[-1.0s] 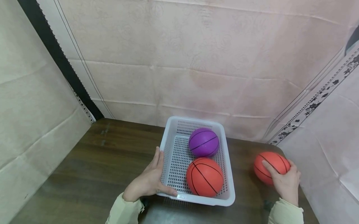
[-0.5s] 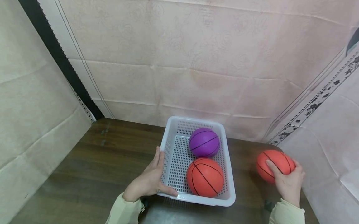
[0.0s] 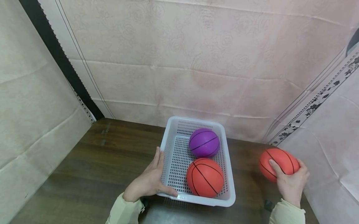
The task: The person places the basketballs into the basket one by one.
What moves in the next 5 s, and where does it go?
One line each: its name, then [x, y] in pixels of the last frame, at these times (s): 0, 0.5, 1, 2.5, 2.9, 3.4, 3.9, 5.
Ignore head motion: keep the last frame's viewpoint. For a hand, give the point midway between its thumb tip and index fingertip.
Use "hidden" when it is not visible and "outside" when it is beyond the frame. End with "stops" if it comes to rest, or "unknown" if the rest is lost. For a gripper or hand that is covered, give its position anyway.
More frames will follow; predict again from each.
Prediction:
orange basketball: [279, 166] [275, 164] [276, 164] [273, 161] [271, 159] [263, 156] [262, 155] [254, 153]
right hand: [284, 160] [280, 159] [280, 159] [278, 155] [274, 153] [265, 151] [264, 151] [255, 151]

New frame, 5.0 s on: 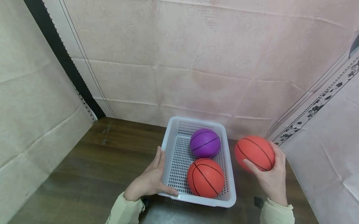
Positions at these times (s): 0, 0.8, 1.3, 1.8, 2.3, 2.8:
orange basketball: [255, 154] [242, 153] [234, 153] [224, 148] [211, 152] [211, 152]
right hand: [256, 152] [242, 151] [234, 152] [233, 150] [231, 158] [241, 154]

